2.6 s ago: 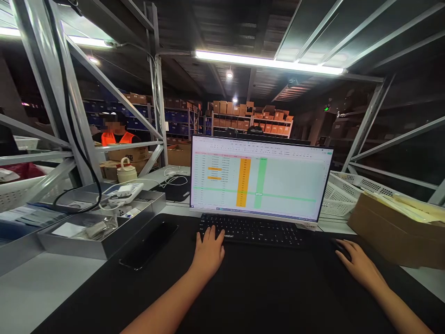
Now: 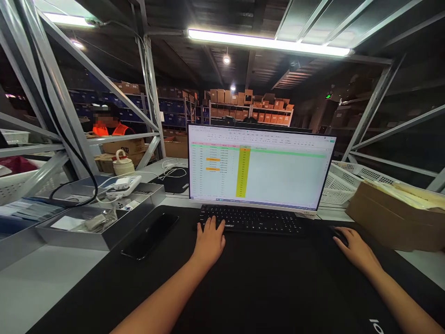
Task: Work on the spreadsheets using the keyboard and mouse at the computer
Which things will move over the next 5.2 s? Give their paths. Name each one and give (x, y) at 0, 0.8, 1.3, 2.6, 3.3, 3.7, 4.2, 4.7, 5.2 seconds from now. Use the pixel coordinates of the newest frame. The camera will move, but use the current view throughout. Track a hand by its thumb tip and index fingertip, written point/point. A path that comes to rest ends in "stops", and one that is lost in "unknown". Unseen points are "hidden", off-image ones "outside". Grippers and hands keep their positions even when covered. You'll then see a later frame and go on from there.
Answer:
left hand: (220, 235)/(223, 221) (219, 235)/(223, 221) (218, 231)/(221, 220) (197, 221)/(201, 220) (198, 220)/(201, 218) (207, 224)/(211, 223) (210, 227)/(213, 225) stops
right hand: (335, 236)/(333, 229) (335, 236)/(337, 227) (336, 236)/(337, 227) (283, 237)/(277, 228) (340, 241)/(341, 230) (335, 238)/(334, 227) stops

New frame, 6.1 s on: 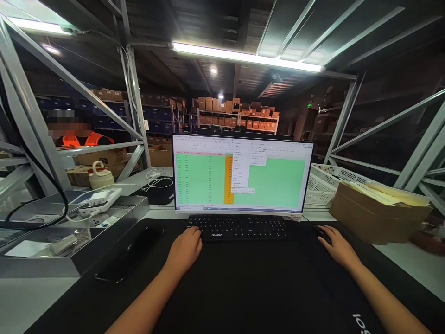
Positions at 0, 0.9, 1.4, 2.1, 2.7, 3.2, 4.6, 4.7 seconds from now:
right hand: (320, 235)/(318, 227) (322, 235)/(319, 227) (323, 236)/(319, 228) (323, 236)/(320, 228) (322, 239)/(321, 229) (323, 239)/(323, 230) (328, 239)/(326, 231) (328, 239)/(326, 231)

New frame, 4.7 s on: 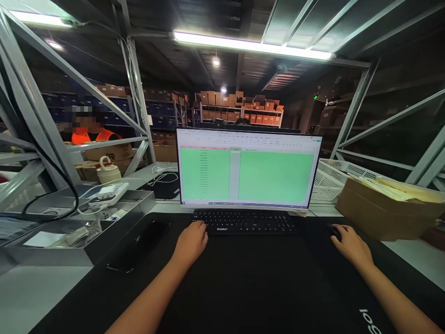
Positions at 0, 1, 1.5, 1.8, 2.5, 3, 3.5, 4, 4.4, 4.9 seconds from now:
left hand: (203, 232)/(206, 230) (205, 230)/(205, 227) (205, 230)/(205, 227) (201, 229)/(203, 226) (193, 228)/(197, 226) (192, 229)/(198, 227) (192, 230)/(197, 228) (191, 229)/(197, 227) (189, 227)/(196, 225) (187, 228)/(194, 223)

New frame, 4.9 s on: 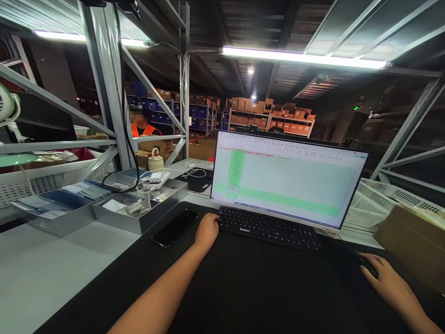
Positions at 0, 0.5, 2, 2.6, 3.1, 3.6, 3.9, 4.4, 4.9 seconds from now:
black computer mouse: (369, 265) (366, 263) (368, 263) (365, 262) (366, 261) (362, 263) stops

